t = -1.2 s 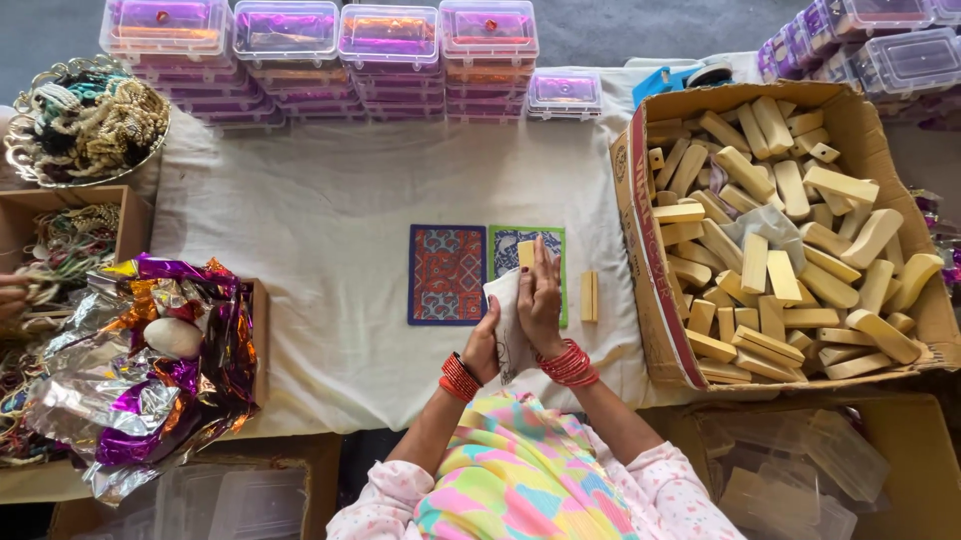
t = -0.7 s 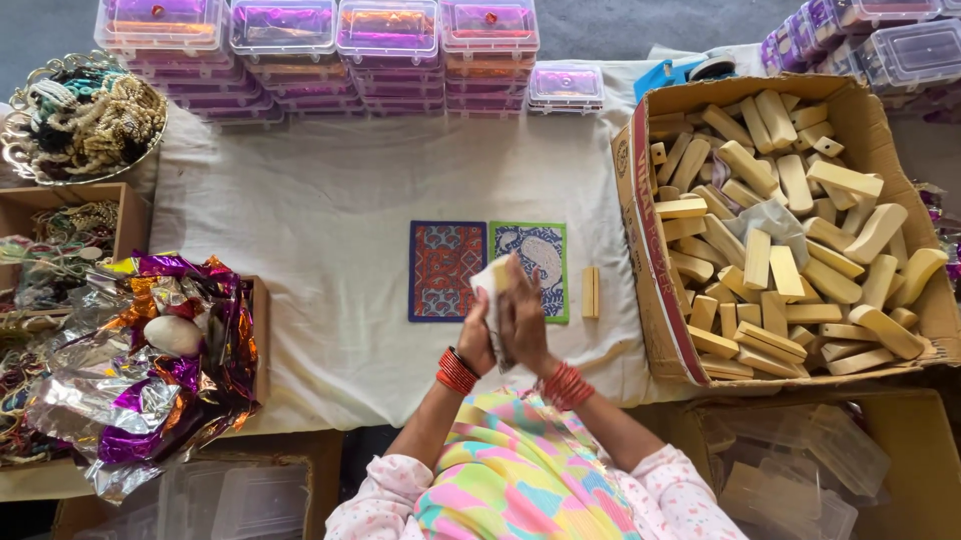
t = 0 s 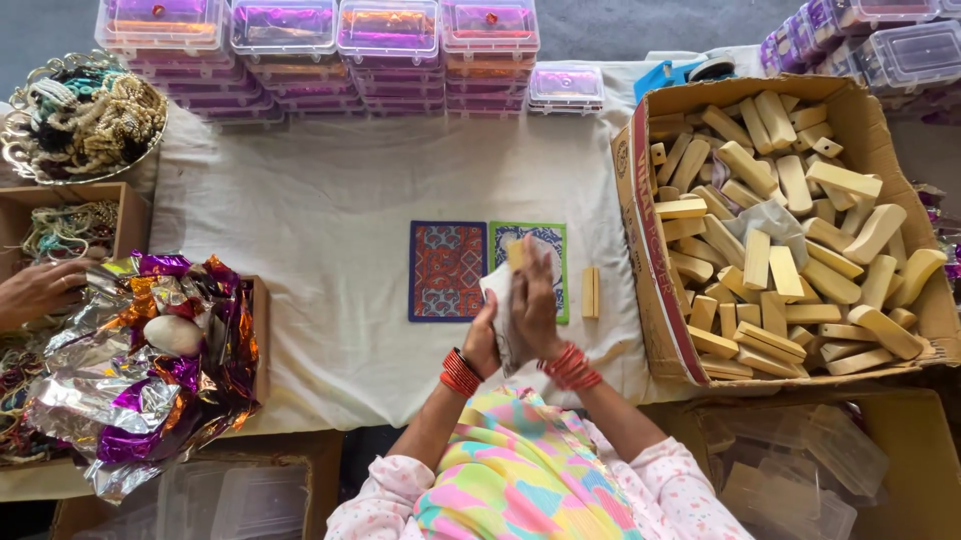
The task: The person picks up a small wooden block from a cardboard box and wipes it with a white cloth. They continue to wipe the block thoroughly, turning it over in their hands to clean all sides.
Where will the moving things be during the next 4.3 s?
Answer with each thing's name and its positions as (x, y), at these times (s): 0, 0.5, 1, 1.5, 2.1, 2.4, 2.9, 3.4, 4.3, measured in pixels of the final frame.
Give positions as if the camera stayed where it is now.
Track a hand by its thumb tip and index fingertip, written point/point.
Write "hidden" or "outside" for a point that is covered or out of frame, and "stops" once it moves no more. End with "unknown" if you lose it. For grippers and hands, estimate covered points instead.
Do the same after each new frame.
small pale wooden block: (518, 261) (490, 301) (512, 273) (520, 248) (528, 253) (490, 308) (500, 276) (521, 252) (492, 299)
white cloth: (500, 306) (479, 280) (488, 294) (505, 308) (506, 303) (471, 281) (477, 280) (500, 298) (474, 275)
left hand: (489, 290)/(521, 281) (461, 277)/(495, 268) (471, 284)/(504, 272) (498, 299)/(526, 289) (494, 293)/(524, 281) (453, 275)/(488, 267) (464, 274)/(495, 264) (488, 285)/(519, 277) (459, 274)/(491, 266)
right hand: (518, 272)/(529, 236) (497, 317)/(503, 284) (516, 283)/(523, 254) (520, 270)/(530, 235) (526, 281)/(534, 242) (496, 334)/(503, 296) (505, 307)/(514, 269) (525, 280)/(537, 243) (497, 326)/(500, 292)

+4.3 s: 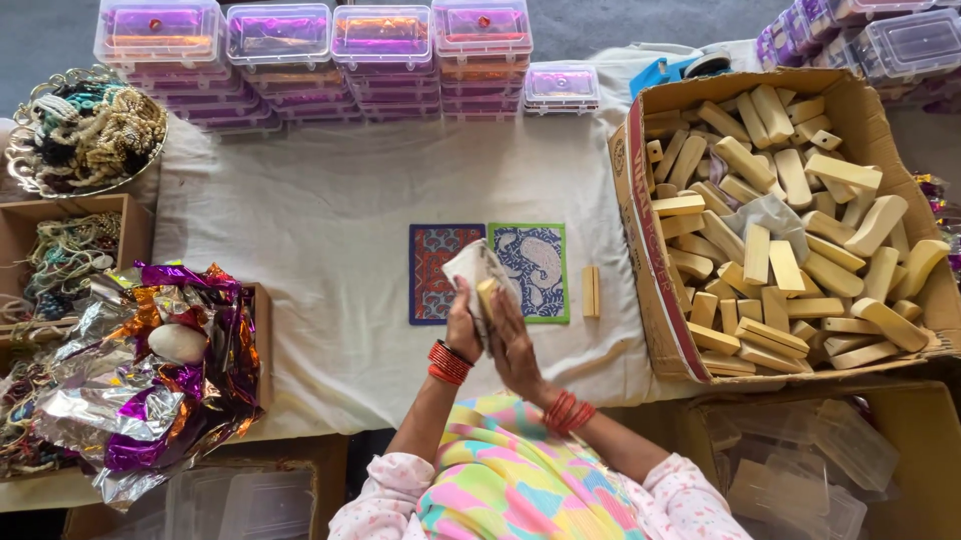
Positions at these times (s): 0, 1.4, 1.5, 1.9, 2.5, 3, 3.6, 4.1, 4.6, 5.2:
small pale wooden block: (488, 301) (526, 251) (526, 249) (493, 293) (485, 306) (487, 307) (489, 308) (504, 284) (534, 245) (528, 250)
white cloth: (471, 279) (505, 309) (507, 309) (473, 281) (466, 281) (468, 278) (466, 275) (480, 286) (511, 305) (505, 307)
left hand: (456, 278)/(488, 269) (494, 299)/(523, 285) (494, 297)/(526, 287) (457, 278)/(493, 272) (448, 277)/(482, 266) (448, 274)/(482, 262) (447, 273)/(480, 261) (472, 282)/(501, 271) (497, 296)/(529, 287) (494, 298)/(524, 286)
right hand: (494, 328)/(496, 295) (520, 279)/(523, 245) (523, 279)/(529, 243) (499, 323)/(501, 290) (494, 339)/(492, 304) (492, 339)/(492, 307) (495, 341)/(497, 305) (511, 300)/(522, 265) (529, 265)/(548, 228) (527, 270)/(544, 234)

